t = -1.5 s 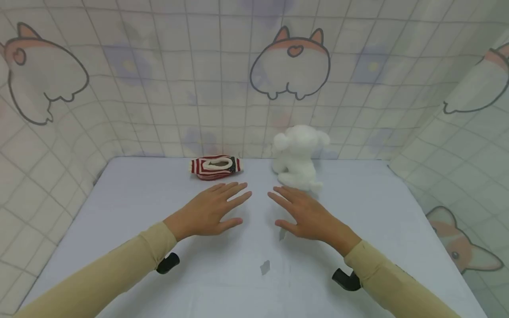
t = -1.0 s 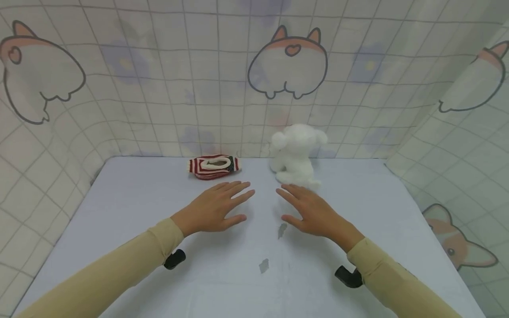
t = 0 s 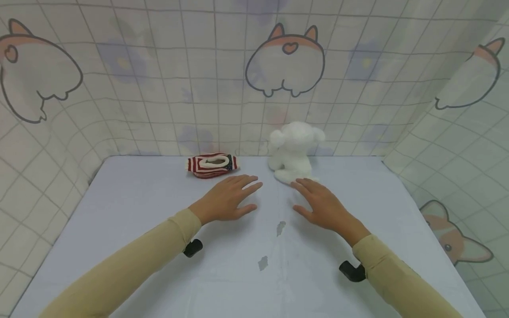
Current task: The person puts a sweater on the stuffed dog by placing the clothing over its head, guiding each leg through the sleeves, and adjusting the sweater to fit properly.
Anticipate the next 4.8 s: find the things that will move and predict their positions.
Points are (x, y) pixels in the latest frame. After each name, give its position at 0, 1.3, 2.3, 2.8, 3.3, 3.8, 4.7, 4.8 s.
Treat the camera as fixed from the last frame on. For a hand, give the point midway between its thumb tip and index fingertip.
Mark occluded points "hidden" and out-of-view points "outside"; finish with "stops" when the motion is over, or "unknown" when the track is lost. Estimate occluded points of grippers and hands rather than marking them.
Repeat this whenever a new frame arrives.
left hand: (259, 194) (268, 190) (273, 185) (275, 183) (275, 179) (275, 179) (268, 175) (268, 174)
right hand: (291, 194) (302, 185) (304, 176) (302, 173) (298, 170) (295, 167) (297, 172) (296, 173)

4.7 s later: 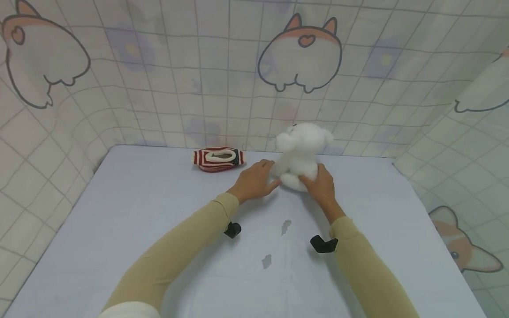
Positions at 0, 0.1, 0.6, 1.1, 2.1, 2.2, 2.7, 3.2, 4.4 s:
white stuffed dog: (301, 156) (300, 157) (293, 163) (295, 165) (282, 159) (281, 157) (284, 157) (286, 160) (289, 159)
left hand: (276, 172) (276, 172) (275, 172) (277, 175) (267, 167) (267, 165) (270, 166) (275, 174) (271, 170)
right hand: (305, 171) (304, 172) (300, 176) (300, 179) (292, 176) (291, 175) (284, 171) (282, 170) (289, 173)

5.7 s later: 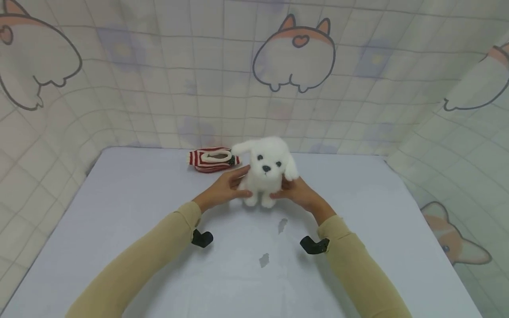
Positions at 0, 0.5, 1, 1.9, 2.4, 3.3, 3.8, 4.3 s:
white stuffed dog: (266, 171) (261, 173) (259, 176) (258, 182) stops
red and white striped sweater: (213, 159) (213, 159) (213, 159) (213, 159) (213, 159) (209, 156) (211, 155) (213, 145)
left hand: (251, 178) (247, 181) (248, 183) (229, 170) (224, 162) (221, 164) (216, 159) (217, 152)
right hand: (268, 180) (266, 184) (265, 189) (274, 178) (280, 176) (282, 173) (282, 166) (281, 159)

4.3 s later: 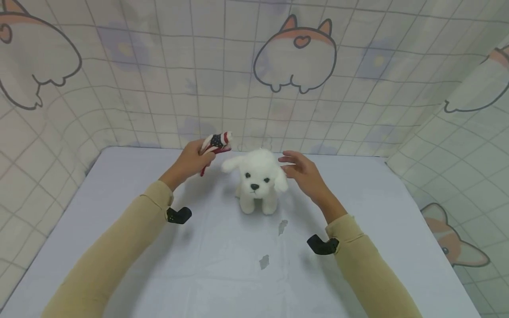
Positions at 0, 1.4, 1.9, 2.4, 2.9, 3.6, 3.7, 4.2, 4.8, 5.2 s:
red and white striped sweater: (213, 146) (260, 145) (266, 154) (270, 154) (263, 154) (261, 156) (261, 155) (262, 162) (261, 167) (256, 181)
left hand: (217, 152) (260, 149) (276, 160) (272, 159) (252, 142) (249, 142) (250, 142) (252, 156) (261, 163) (257, 166)
right hand: (281, 160) (277, 150) (285, 141) (276, 145) (277, 146) (276, 143) (277, 143) (277, 152) (263, 159) (266, 161)

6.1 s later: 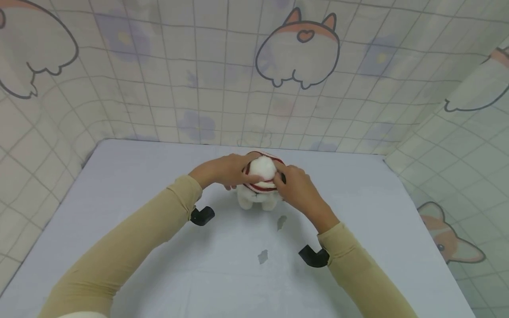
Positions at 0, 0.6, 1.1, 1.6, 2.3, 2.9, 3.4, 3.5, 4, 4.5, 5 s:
red and white striped sweater: (262, 185) (261, 189) (260, 191) (260, 190) (259, 189) (261, 196) (259, 201) (243, 177) (242, 173) (244, 184) (242, 185)
left hand: (262, 171) (258, 170) (253, 169) (250, 167) (248, 172) (254, 177) (255, 180) (257, 180) (252, 171) (257, 169) (255, 174)
right hand: (272, 170) (271, 170) (273, 171) (274, 173) (274, 176) (272, 179) (273, 182) (273, 181) (280, 171) (279, 171) (276, 175)

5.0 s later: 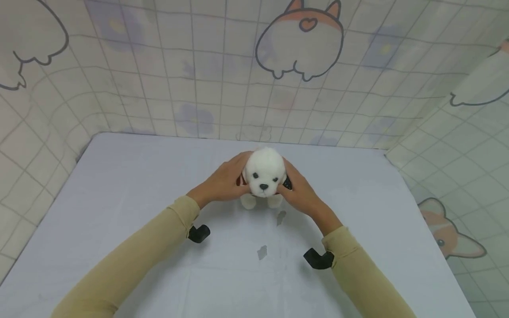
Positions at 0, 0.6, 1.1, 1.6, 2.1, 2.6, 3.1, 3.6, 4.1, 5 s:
red and white striped sweater: (241, 181) (256, 197) (246, 191) (246, 191) (249, 192) (245, 174) (249, 175) (256, 182) stops
left hand: (254, 169) (253, 175) (251, 183) (253, 184) (254, 180) (243, 167) (238, 167) (244, 172) (244, 167) (243, 166)
right hand: (276, 171) (272, 179) (272, 168) (260, 160) (266, 159) (280, 164) (280, 179) (284, 186) (271, 165) (264, 166)

